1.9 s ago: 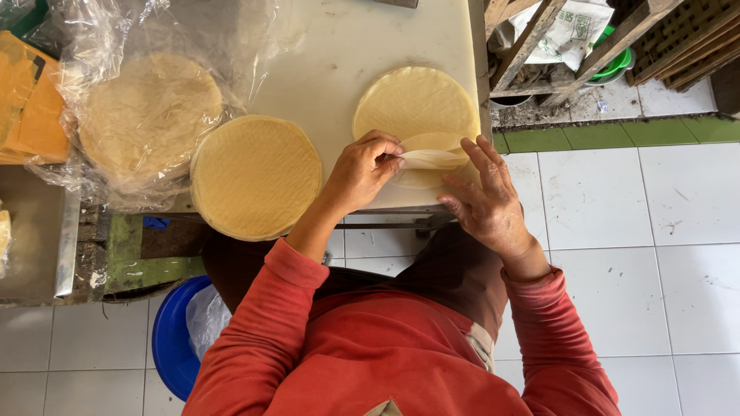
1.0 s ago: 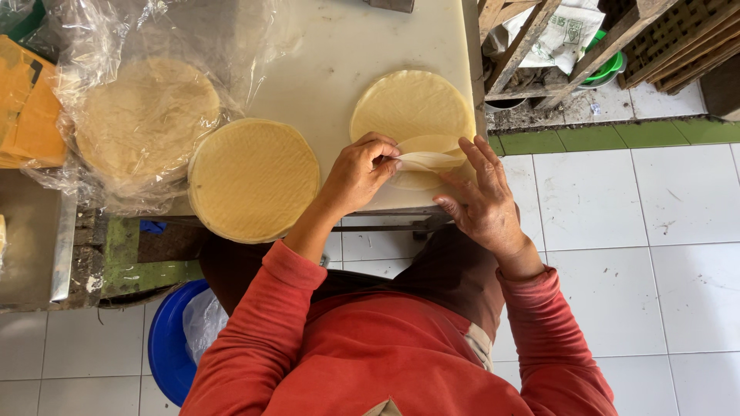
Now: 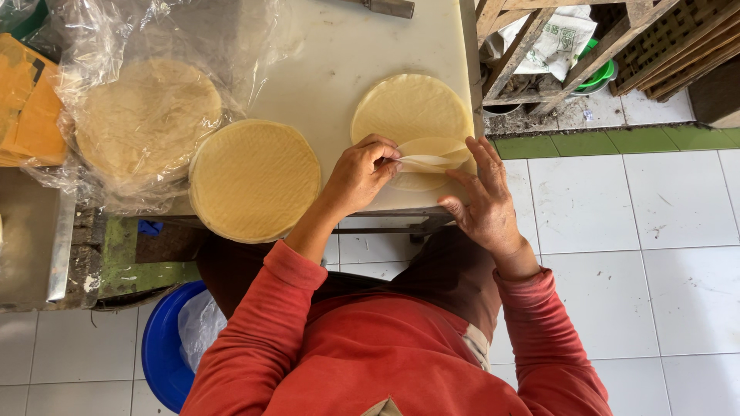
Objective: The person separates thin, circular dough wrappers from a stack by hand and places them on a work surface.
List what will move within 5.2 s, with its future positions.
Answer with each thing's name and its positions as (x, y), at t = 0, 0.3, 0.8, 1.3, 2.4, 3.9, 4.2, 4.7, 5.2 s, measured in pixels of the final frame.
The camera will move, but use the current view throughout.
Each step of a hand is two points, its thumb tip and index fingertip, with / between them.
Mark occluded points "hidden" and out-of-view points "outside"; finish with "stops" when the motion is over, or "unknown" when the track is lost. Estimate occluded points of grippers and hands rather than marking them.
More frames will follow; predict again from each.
thin round dough wrapper: hidden hidden hidden hidden (249, 194) (254, 197) (260, 189) (262, 193) (266, 191)
stack of round dough wrappers: (254, 180) (254, 180) (254, 180) (254, 180) (251, 198) (257, 202) (265, 199) stops
left hand: (399, 165)/(397, 158) (398, 168)/(396, 162) (404, 176)/(403, 170) (408, 190)/(408, 182) (244, 246)/(254, 237) (226, 235)/(241, 230) (254, 241)/(258, 235) (248, 241)/(251, 234) (240, 243)/(238, 232)
right hand: (436, 201)/(451, 171) (435, 195)/(457, 157) (446, 180)/(459, 140) (448, 184)/(449, 172) (266, 248)/(257, 236) (250, 248)/(247, 236) (245, 237)/(248, 223) (244, 235)/(250, 228) (245, 228)/(255, 225)

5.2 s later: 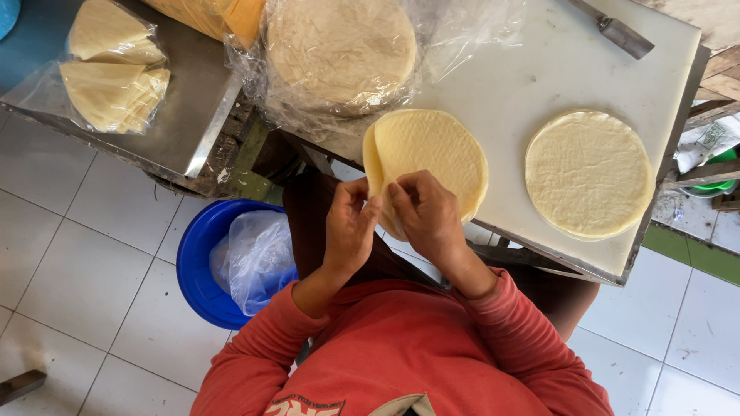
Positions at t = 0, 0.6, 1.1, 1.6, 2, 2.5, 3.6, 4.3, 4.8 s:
thin round dough wrapper: (429, 159) (436, 152) (438, 150) (438, 148) (444, 153) (446, 156) (709, 153) (633, 84) (430, 128)
stack of round dough wrappers: (424, 171) (423, 172) (422, 172) (421, 174) (417, 177) (410, 172) (432, 137) (501, 120) (501, 120)
left hand: (380, 199)/(375, 185) (396, 188)/(377, 164) (386, 172)/(381, 170) (392, 161)/(388, 159) (394, 159)/(388, 158) (389, 136)/(389, 140) (385, 93)/(385, 96) (394, 115)/(400, 94) (368, 126)/(412, 106)
right hand: (393, 187)/(400, 187) (398, 185)/(411, 177) (414, 174)/(424, 164) (421, 174)/(427, 159) (432, 154)/(430, 151) (456, 148)/(453, 150) (735, 143)/(720, 129) (588, 117)/(581, 109) (425, 173)/(429, 161)

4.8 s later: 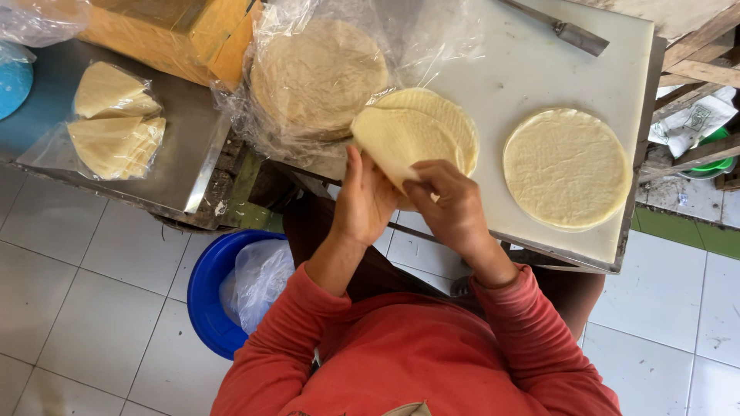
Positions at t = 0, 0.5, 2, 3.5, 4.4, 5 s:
thin round dough wrapper: hidden hidden hidden hidden (473, 203) (519, 226)
thin round dough wrapper: (405, 144) (389, 155) (389, 155) (395, 197) (425, 217) (409, 195)
left hand: (346, 149)/(387, 126) (355, 146)/(373, 135) (375, 173)/(413, 174) (387, 191)/(393, 178) (428, 180)/(430, 184) (359, 136)/(380, 133)
right hand: (405, 187)/(407, 175) (434, 212)/(429, 176) (392, 206)/(396, 196) (410, 209)/(408, 159) (464, 192)/(450, 181) (579, 219)/(565, 212)

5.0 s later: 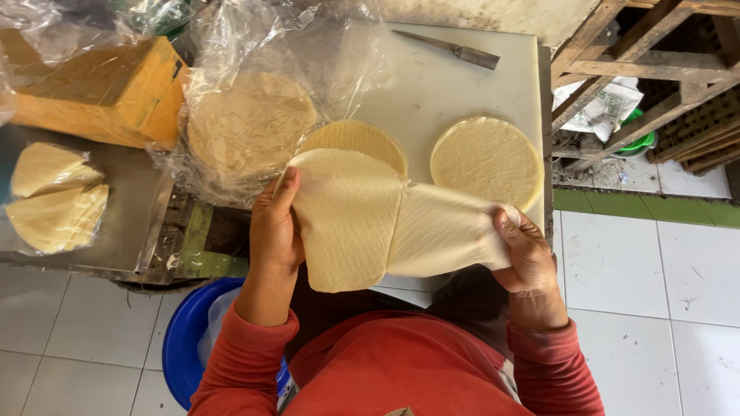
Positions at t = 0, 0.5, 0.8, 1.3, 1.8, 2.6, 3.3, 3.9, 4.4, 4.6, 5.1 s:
thin round dough wrapper: (451, 229) (570, 217) (571, 155) (484, 161) (478, 169) (479, 173) (488, 171) stops
thin round dough wrapper: (347, 217) (289, 192) (293, 194) (285, 189) (293, 190) (305, 194) (352, 175) (356, 179) (364, 181) (368, 182) (363, 194)
left hand: (289, 172)/(310, 167) (256, 169)/(274, 152) (257, 172)/(272, 156) (253, 173)/(267, 156) (262, 173)/(272, 155) (268, 174)/(281, 158) (357, 194)/(368, 177) (377, 205)/(381, 203) (383, 212)/(384, 206) (379, 219)/(377, 214) (359, 193)/(364, 196)
right hand: (505, 213)/(493, 209) (604, 202)/(586, 191) (593, 132)/(583, 132) (486, 209)/(468, 189) (533, 172)/(537, 172) (535, 175)/(542, 176) (375, 205)/(377, 185) (388, 205)/(389, 194) (394, 211)/(392, 206) (406, 203)/(400, 198) (395, 205)/(398, 200)

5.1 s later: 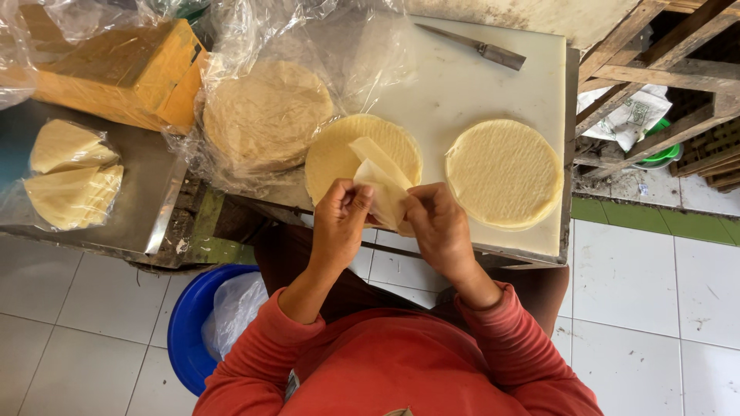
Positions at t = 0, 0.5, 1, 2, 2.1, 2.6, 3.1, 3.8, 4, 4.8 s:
thin round dough wrapper: (391, 176) (415, 197) (405, 205) (411, 226) (414, 226) (439, 217) (440, 223) (485, 223) (564, 228) (505, 165)
thin round dough wrapper: (375, 188) (391, 204) (389, 210) (378, 223) (377, 222) (386, 217) (380, 221) (361, 216) (311, 211) (283, 206)
left hand: (371, 187)/(376, 190) (380, 195)/(378, 196) (382, 196)/(387, 193) (385, 192)/(387, 185) (388, 193)/(391, 194) (363, 184)/(378, 183) (346, 187)/(352, 194) (296, 180)/(301, 179) (269, 181)/(275, 173) (246, 174)/(254, 172)
right hand: (406, 201)/(410, 196) (421, 182)/(412, 183) (404, 200)/(404, 198) (406, 204)/(405, 197) (412, 202)/(412, 193) (457, 187)/(444, 188) (460, 190)/(449, 195) (553, 195)/(539, 196) (614, 197)/(600, 194) (466, 179)/(473, 175)

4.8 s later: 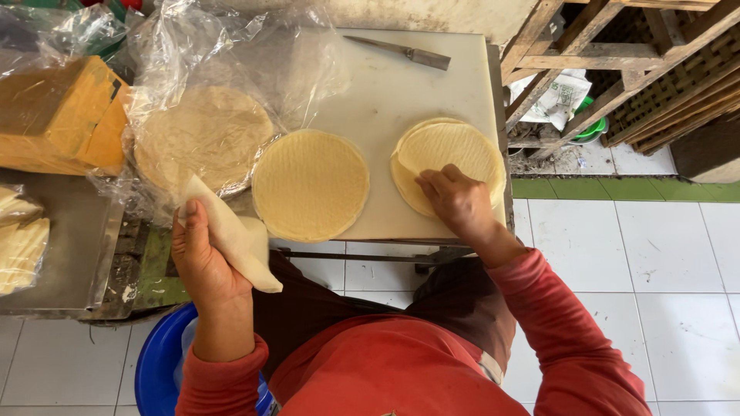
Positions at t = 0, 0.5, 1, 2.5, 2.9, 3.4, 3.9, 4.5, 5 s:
thin round dough wrapper: (449, 164) (453, 162) (449, 166) (463, 199) stops
thin round dough wrapper: (235, 235) (246, 230) (276, 223) (447, 153) (443, 162) (441, 162) (451, 153) (439, 158) (443, 127)
left hand: (189, 208)/(197, 204) (199, 207)/(211, 206) (234, 198)/(245, 186) (424, 188)/(432, 182) (425, 212)/(434, 204) (425, 216)/(433, 207) (429, 154)/(426, 148) (417, 125)/(411, 124) (431, 170)/(434, 162)
right hand: (419, 180)/(425, 176) (403, 203)/(417, 184) (482, 165)/(491, 154) (475, 180)/(474, 177) (485, 196)/(480, 183) (489, 200)/(480, 182) (492, 147)/(489, 146) (486, 130)/(478, 129) (492, 143)/(491, 148)

